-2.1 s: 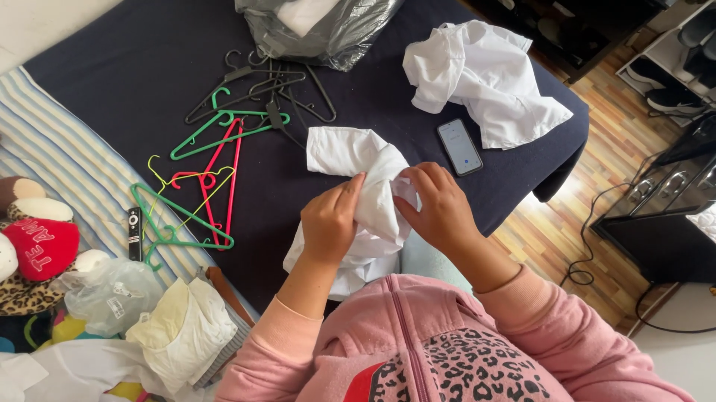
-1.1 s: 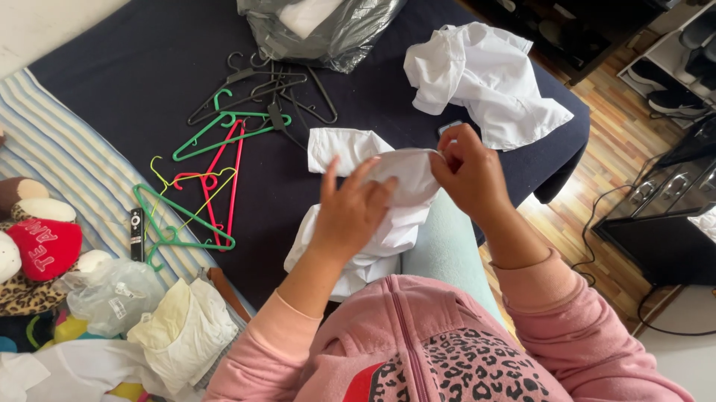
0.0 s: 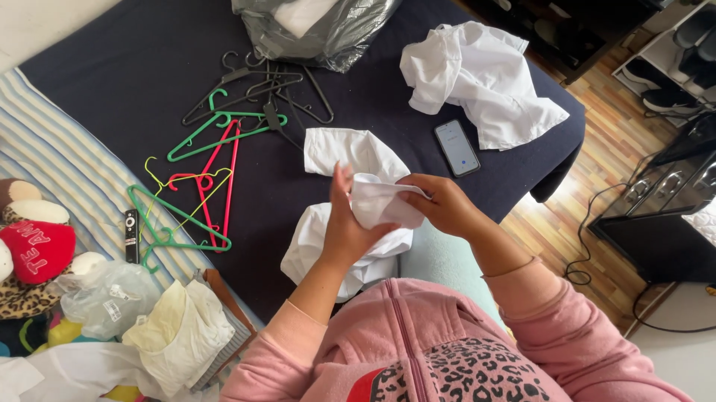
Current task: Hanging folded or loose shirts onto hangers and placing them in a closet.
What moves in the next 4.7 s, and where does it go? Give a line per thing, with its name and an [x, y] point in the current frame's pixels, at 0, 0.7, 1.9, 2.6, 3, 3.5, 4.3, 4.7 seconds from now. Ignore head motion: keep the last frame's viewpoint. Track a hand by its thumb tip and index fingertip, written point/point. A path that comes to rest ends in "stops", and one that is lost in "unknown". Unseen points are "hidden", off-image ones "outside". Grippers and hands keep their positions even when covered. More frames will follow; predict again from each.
white elastic-waist trousers: [356, 210] [353, 206] [527, 261] [670, 392] [617, 345] [600, 308] [686, 348] outside
left hand: [393, 220]/[344, 168] [405, 228]/[401, 187] [549, 228]/[550, 212] [679, 334]/[670, 332] [682, 321]/[668, 317] [546, 229]/[554, 222] [618, 287]/[641, 258] [628, 357]/[672, 346]
right hand: [403, 196]/[398, 186] [383, 214]/[378, 209] [566, 270]/[564, 250] [710, 383]/outside [607, 348]/[599, 322] [652, 354]/[673, 343] outside outside

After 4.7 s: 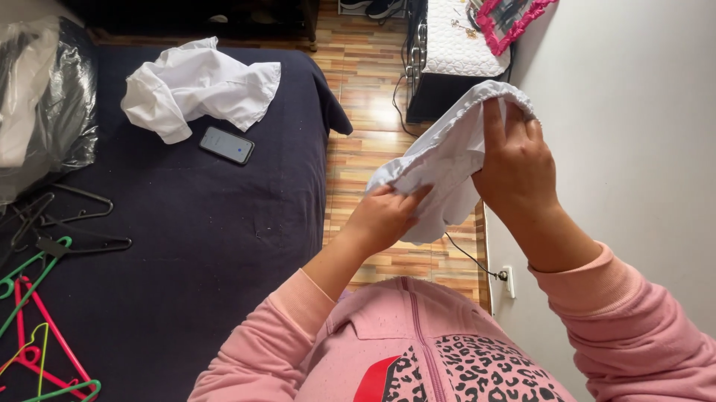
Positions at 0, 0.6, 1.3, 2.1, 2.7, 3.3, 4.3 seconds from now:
white elastic-waist trousers: [445, 168] [417, 197] [412, 192] [431, 205] [415, 212] [392, 211] [407, 210]
left hand: [415, 220]/[426, 190] [349, 189]/[335, 185] [380, 162]/[368, 148] [361, 203]/[350, 188] [323, 195]/[332, 185] [277, 169]/[271, 172] [333, 217]/[334, 208]
right hand: [484, 159]/[493, 93] [515, 160]/[529, 160] [451, 147]/[474, 135] [480, 168]/[462, 154] [514, 172]/[494, 160] [499, 176]/[482, 172] [491, 193]/[484, 179]

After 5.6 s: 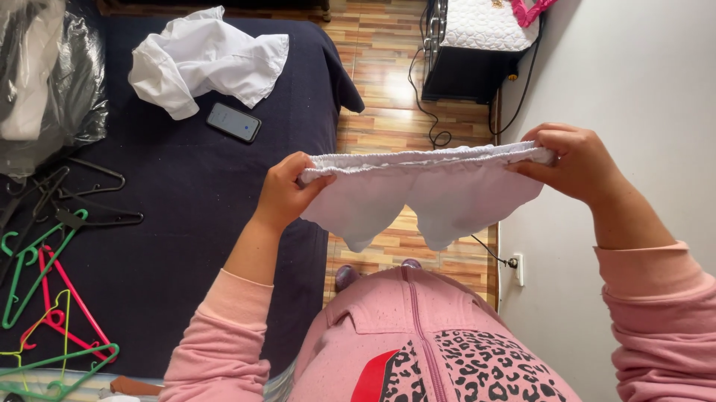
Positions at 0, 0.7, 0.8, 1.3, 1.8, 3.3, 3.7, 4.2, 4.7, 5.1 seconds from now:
white elastic-waist trousers: [420, 190] [416, 151] [408, 145] [366, 195] [277, 252] [152, 211] [149, 209] [185, 198] [176, 211] [204, 198]
black plastic hanger: [22, 204] [22, 204] [22, 204] [22, 204] [22, 204] [22, 204] [68, 221] [173, 238] [216, 246] [179, 217]
left hand: [334, 176]/[313, 173] [427, 180]/[387, 136] [440, 206]/[378, 130] [338, 220]/[322, 173] [254, 289]/[246, 265] [85, 233]/[61, 226] [93, 228]/[90, 227] [190, 243]/[178, 237] [206, 291]/[202, 295] [168, 272]/[168, 263]
right hand: [517, 162]/[523, 151] [434, 149]/[431, 162] [438, 149]/[420, 156] [395, 184]/[390, 134] [297, 220]/[283, 174] [140, 185]/[142, 180] [140, 184]/[141, 177] [177, 164]/[176, 154] [171, 175]/[169, 162] [214, 158]/[204, 140]

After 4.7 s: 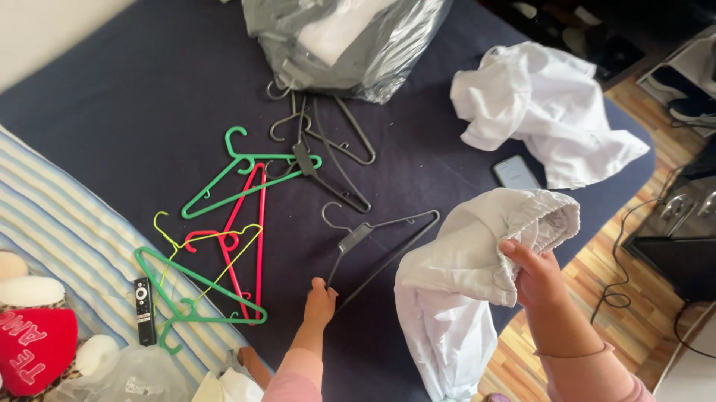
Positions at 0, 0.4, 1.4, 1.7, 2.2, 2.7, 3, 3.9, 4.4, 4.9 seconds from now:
white elastic-waist trousers: [464, 274] [606, 377] outside outside [569, 399] [573, 387] outside outside outside outside
black plastic hanger: [369, 250] [437, 262] outside outside outside outside [635, 401] outside outside [633, 386]
left hand: [332, 286]/[324, 284] [382, 304]/[382, 289] outside outside outside outside outside outside outside outside
right hand: [507, 244]/[498, 216] [644, 325]/[630, 281] outside/[670, 393] [624, 400]/[646, 376] [605, 394]/[619, 353] outside/[558, 360] outside/[579, 362] outside/[609, 399] outside outside

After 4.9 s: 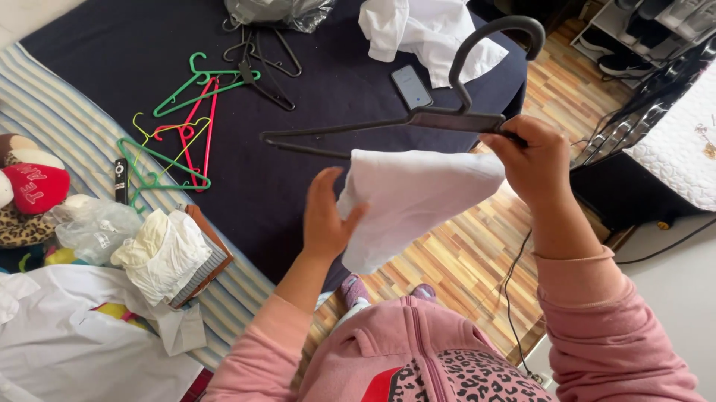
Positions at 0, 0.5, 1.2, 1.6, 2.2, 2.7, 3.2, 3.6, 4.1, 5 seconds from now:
white elastic-waist trousers: [414, 201] [432, 214] [477, 208] [456, 208] [360, 146] [337, 151] [309, 128] stops
black plastic hanger: [436, 134] [441, 147] [446, 144] [435, 147] [323, 101] [263, 107] stops
white short-sleeved shirt: [427, 33] [427, 33] [427, 33] [427, 33] [427, 33] [427, 33] [427, 33] [416, 7] [424, 71] [307, 193]
left hand: [363, 200]/[339, 179] [376, 190]/[367, 200] [449, 216]/[437, 196] [404, 210]/[395, 204] [378, 200]/[360, 183] [383, 226]/[364, 204] [420, 146]/[415, 143] [446, 79]/[417, 49] [395, 57]/[390, 31] [251, 199]/[240, 198]
right hand: [484, 136]/[490, 138] [490, 146]/[500, 146] [504, 141]/[511, 143] [488, 133]/[497, 126] [334, 47]/[336, 31] [398, 107]/[391, 88] [465, 102]/[454, 77] [443, 81]/[432, 69] [434, 60]/[423, 44] [332, 140]/[318, 130]

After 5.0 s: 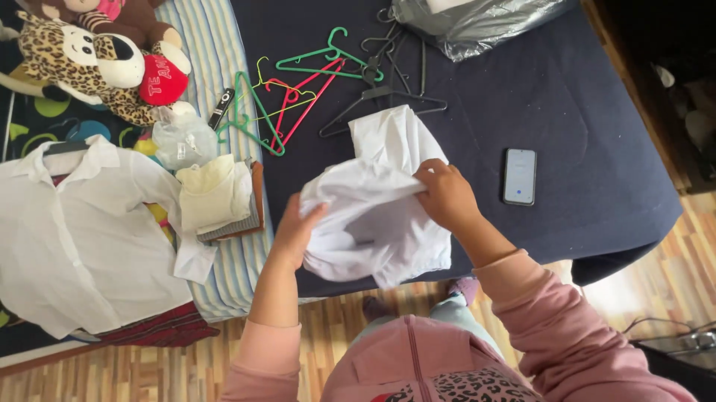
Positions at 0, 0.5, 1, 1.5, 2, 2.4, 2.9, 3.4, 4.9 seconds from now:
white short-sleeved shirt: [369, 221] [383, 244] [387, 237] [396, 229] [401, 239] [422, 210] [448, 187] [392, 208] [422, 206]
left hand: [320, 203]/[313, 192] [328, 212]/[334, 206] [351, 202]/[381, 192] [396, 235]/[389, 222] [350, 235]/[383, 202] [322, 204]/[333, 198] [442, 242]/[430, 203] [414, 188]/[402, 181] [388, 205]/[396, 174]
right hand: [419, 192]/[412, 176] [398, 232]/[396, 209] [412, 236]/[415, 214] [444, 211]/[440, 198] [448, 231]/[446, 204] [495, 169]/[474, 173] [461, 162]/[437, 152] [419, 235]/[441, 161] [440, 198]/[432, 167]

